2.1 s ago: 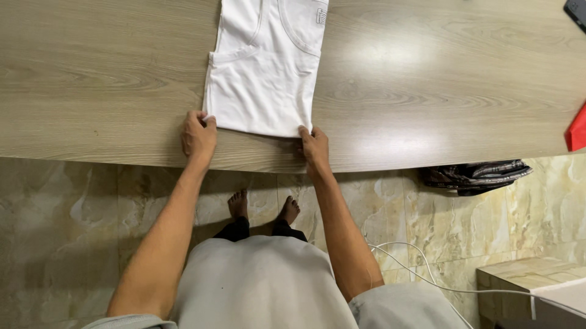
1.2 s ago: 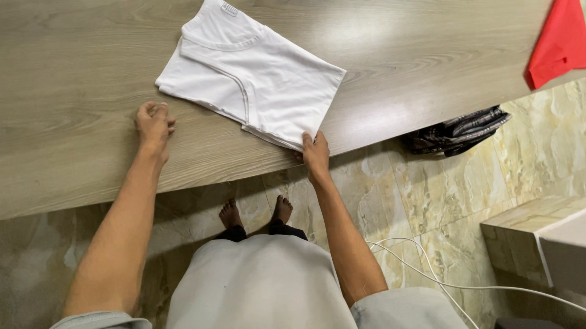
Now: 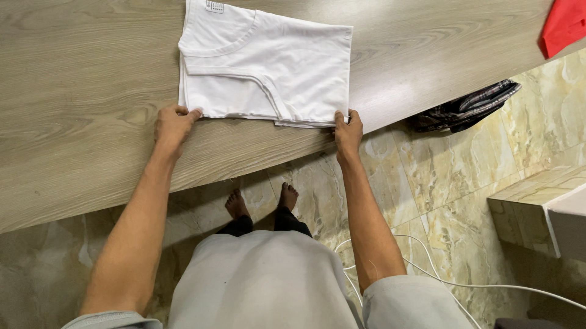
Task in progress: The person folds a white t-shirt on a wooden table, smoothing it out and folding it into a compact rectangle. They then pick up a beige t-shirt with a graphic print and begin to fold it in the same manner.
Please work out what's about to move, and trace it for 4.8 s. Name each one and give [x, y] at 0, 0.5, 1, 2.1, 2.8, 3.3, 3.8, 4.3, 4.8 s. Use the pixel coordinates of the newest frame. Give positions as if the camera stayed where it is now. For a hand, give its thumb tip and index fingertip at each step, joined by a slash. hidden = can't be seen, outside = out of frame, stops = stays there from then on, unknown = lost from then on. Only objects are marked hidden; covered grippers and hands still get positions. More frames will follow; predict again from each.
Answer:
white sleeveless t-shirt: [266, 66] [263, 68] [266, 80] [271, 80] [268, 81] stops
left hand: [200, 112]/[187, 112] [181, 117]/[181, 120] [201, 112]/[188, 96] [230, 107]/[210, 84] [216, 30]/[214, 15] [229, 40]/[224, 36] [235, 31]/[232, 12] [257, 61]/[242, 29] [240, 61]/[221, 32]
right hand: [337, 112]/[339, 111] [337, 113]/[341, 111] [320, 109]/[333, 93] [315, 108]/[336, 83] [324, 50]/[331, 36] [295, 37]/[300, 36] [316, 31]/[320, 14] [339, 42]/[354, 24] [309, 67]/[324, 42]

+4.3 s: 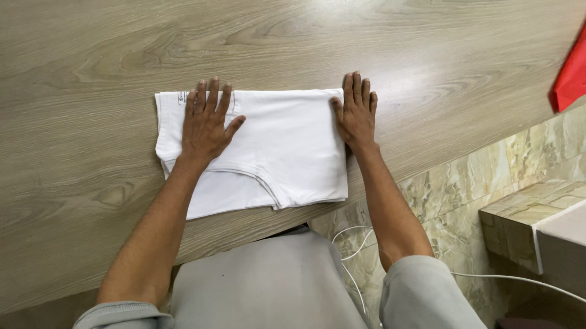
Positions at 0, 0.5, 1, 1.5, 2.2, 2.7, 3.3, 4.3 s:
white sleeveless t-shirt: [255, 150] [255, 150] [255, 150] [255, 150] [249, 149] [186, 122] [179, 128] [200, 136]
left hand: [242, 120]/[226, 85] [224, 124]/[203, 90] [254, 160]/[244, 133] [186, 189]/[156, 164] [219, 199]/[202, 170] [125, 141]/[123, 108] [248, 179]/[230, 154] [211, 204]/[198, 206]
right hand: [333, 98]/[350, 75] [299, 123]/[316, 95] [265, 157]/[277, 128] [324, 154]/[335, 129] [320, 160]/[331, 139] [258, 165]/[284, 146] [261, 136]/[263, 103] [282, 151]/[285, 150]

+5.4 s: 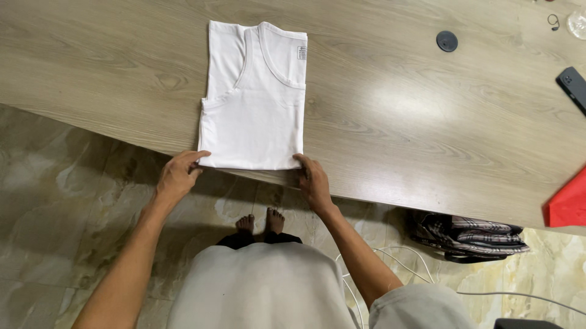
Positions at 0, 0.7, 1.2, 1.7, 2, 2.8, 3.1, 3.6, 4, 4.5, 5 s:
white sleeveless t-shirt: [254, 99] [246, 97] [254, 83] [258, 75] [258, 83] [259, 77] [259, 82] stops
left hand: [201, 173]/[207, 154] [190, 134]/[193, 125] [203, 56]/[204, 58] [215, 36]/[213, 45] [220, 46]/[216, 56] [221, 74]/[213, 75] [225, 87]/[214, 81] [220, 87]/[214, 84] [201, 85]/[198, 76] [256, 81]/[251, 57] [243, 73]/[231, 47]
right hand: [301, 174]/[295, 154] [301, 152]/[300, 146] [318, 85]/[318, 81] [313, 55]/[312, 58] [310, 62]/[309, 72] [304, 89]/[313, 92] [304, 96]/[309, 106] [304, 104]/[311, 106] [318, 104]/[323, 98] [265, 80]/[276, 59] [303, 78]/[323, 66]

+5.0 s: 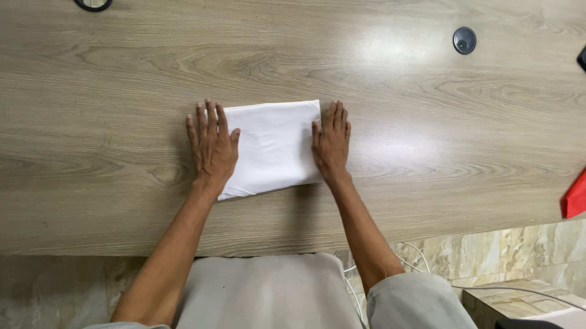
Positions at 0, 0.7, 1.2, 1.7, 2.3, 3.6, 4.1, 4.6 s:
left hand: [242, 131]/[220, 104] [244, 160]/[225, 132] [258, 134]/[252, 108] [227, 118]/[209, 93] [258, 141]/[247, 112] [264, 124]/[254, 96] [257, 136]/[251, 109] [201, 138]/[190, 119]
right hand: [311, 121]/[329, 100] [307, 154]/[317, 129] [271, 133]/[278, 106] [307, 110]/[318, 88] [295, 137]/[307, 111] [271, 127]/[282, 102] [277, 141]/[292, 118] [318, 160]/[334, 144]

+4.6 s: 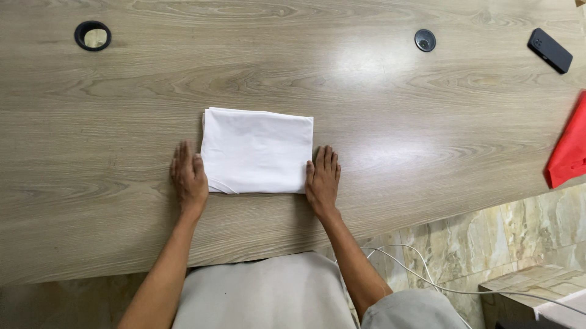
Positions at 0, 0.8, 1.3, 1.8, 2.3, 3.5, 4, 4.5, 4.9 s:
white sleeveless t-shirt: [256, 152] [258, 153] [268, 140] [271, 140] [269, 159] [268, 173] [264, 190] [210, 216] [97, 324]
left hand: [198, 154]/[186, 139] [219, 145]/[202, 136] [264, 202]/[262, 214] [251, 154]/[239, 130] [252, 178]/[236, 155] [248, 157]/[237, 159] [246, 175]/[237, 164] [181, 219]/[161, 199] outside
right hand: [310, 162]/[322, 146] [297, 180]/[312, 183] [310, 101]/[316, 91] [270, 155]/[277, 133] [300, 166]/[309, 145] [296, 161]/[306, 160] [293, 181]/[303, 169] [237, 198]/[241, 182] [115, 291]/[113, 261]

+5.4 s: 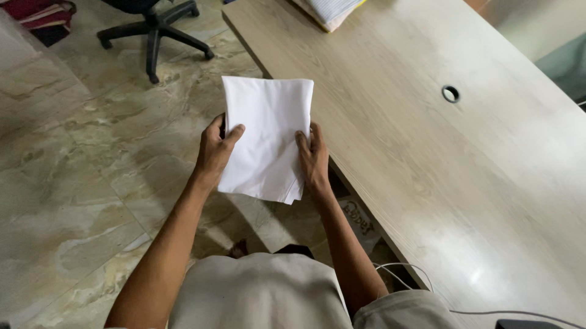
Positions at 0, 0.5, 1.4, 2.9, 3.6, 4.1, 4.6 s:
white sleeveless t-shirt: [266, 139] [236, 43] outside outside stops
left hand: [243, 126]/[242, 115] [211, 33]/[206, 22] outside outside outside outside outside
right hand: [299, 132]/[301, 123] [266, 36]/[269, 32] outside outside outside/[365, 13] outside [347, 33]/[348, 36]

